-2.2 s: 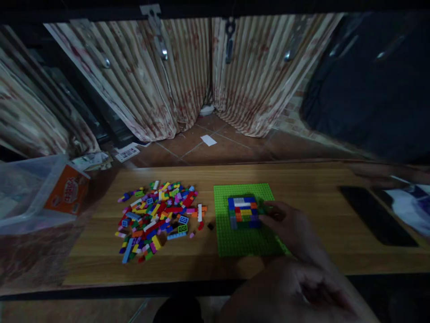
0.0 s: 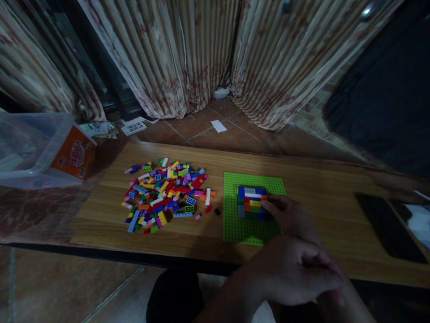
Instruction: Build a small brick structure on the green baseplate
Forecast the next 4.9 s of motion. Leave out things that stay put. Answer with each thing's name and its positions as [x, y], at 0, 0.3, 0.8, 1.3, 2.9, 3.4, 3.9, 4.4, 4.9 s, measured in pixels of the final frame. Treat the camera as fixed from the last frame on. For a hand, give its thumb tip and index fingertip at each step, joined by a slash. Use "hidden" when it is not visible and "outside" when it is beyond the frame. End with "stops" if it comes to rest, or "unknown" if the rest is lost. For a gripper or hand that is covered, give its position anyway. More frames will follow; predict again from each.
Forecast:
small pink brick: hidden hidden hidden hidden hidden hidden hidden [211, 198] [204, 188]
left hand: [341, 284]/[343, 291] [335, 286]/[337, 291] [333, 276]/[340, 284] [331, 279]/[338, 285] unknown
right hand: [262, 201]/[264, 201] [264, 200]/[263, 202] [263, 204]/[264, 201] [263, 205]/[267, 210] [196, 196]/[197, 195] [159, 197]/[158, 184] [193, 188]/[189, 192] [213, 184]/[208, 192] [205, 189]/[203, 190]

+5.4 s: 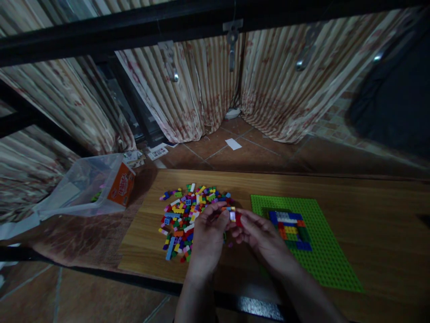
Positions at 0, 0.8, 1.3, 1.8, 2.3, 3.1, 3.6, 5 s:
yellow brick: [233, 209] [240, 214] [236, 213] [236, 212] [238, 211] [239, 211] [243, 209] [231, 221]
left hand: [231, 210]/[228, 204] [237, 216]/[236, 210] [219, 213]/[224, 206] [213, 220]/[213, 207] [239, 220]/[239, 211] [239, 222]/[245, 214] [241, 221]/[245, 211] [218, 220]/[224, 215]
right hand: [241, 218]/[231, 214] [242, 222]/[238, 218] [241, 217]/[235, 214] [237, 220]/[235, 214] [242, 216]/[236, 216] [242, 219]/[237, 218] [245, 217]/[241, 213] [231, 225]/[227, 219]

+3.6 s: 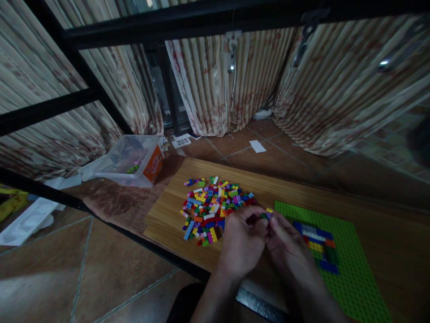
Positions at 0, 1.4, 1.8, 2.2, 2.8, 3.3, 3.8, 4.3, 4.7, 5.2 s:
yellow brick: [269, 210] [252, 219] [249, 219] [246, 219] [243, 219] stops
left hand: [266, 221]/[272, 213] [240, 215]/[246, 212] [228, 209]/[237, 205] [229, 206]/[236, 203] [242, 203]/[245, 202] [233, 197]/[233, 197] [189, 189]/[196, 192] [185, 191]/[193, 195] [190, 191]/[198, 195] [196, 191]/[200, 194]
right hand: [271, 218]/[266, 213] [253, 223]/[248, 216] [245, 226]/[249, 207] [249, 230]/[254, 206] [253, 230]/[251, 216] [273, 232]/[264, 228] [251, 236]/[245, 233] [254, 228]/[252, 220] [248, 238]/[238, 228] [243, 237]/[232, 226]

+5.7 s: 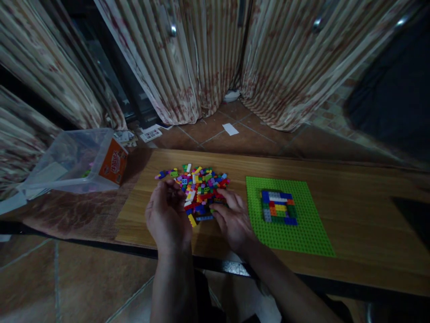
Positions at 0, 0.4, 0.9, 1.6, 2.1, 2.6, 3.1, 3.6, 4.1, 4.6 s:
lime green brick: [226, 204] [231, 200] [251, 199] [306, 215] [296, 219] [295, 217] stops
left hand: [167, 181]/[170, 184] [226, 191]/[227, 190] [254, 200]/[252, 198] [251, 192]/[247, 190] [283, 212]/[287, 211] [284, 216]/[285, 210] [287, 219]/[288, 212] [288, 218]/[291, 219] [286, 219]/[290, 220] [285, 219]/[289, 216]
right hand: [215, 212]/[209, 209] [234, 198]/[229, 196] [250, 206]/[245, 197] [310, 220]/[305, 213] [297, 222]/[293, 218] [308, 216]/[303, 212] [302, 217]/[301, 224] stops

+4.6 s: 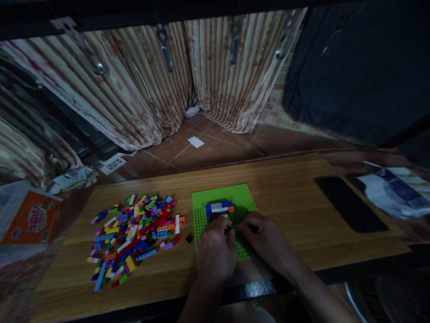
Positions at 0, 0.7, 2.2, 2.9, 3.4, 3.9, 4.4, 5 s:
left hand: [229, 231]/[233, 227] [228, 231]/[233, 229] [224, 234]/[231, 227] [227, 233]/[233, 227] [231, 236]/[234, 227] [201, 228]/[208, 221] [156, 234]/[164, 220] [158, 223]/[163, 217]
right hand: [241, 225]/[241, 234] [241, 225]/[242, 235] [239, 220]/[245, 231] [234, 226]/[241, 231] [237, 224]/[244, 228] [227, 209]/[234, 218] [209, 214]/[215, 223] [236, 195]/[238, 205]

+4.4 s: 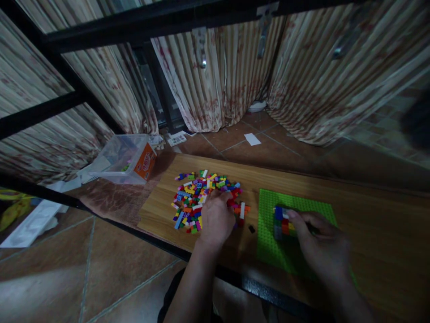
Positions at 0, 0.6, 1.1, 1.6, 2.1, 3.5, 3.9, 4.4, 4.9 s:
red brick: hidden [335, 223] [284, 218] [310, 217] [299, 224] [302, 223] stops
left hand: [225, 207]/[233, 199] [232, 199]/[234, 196] [284, 215]/[280, 215] [284, 220]/[283, 218] [286, 224]/[288, 224] [296, 230]/[302, 225] [297, 233]/[303, 225] [300, 237]/[307, 226] [298, 237]/[305, 226]
right hand: [291, 214]/[290, 225] [335, 208]/[329, 219] [281, 228]/[281, 212] [309, 222]/[306, 214] [301, 228]/[298, 221] [310, 225]/[306, 224] stops

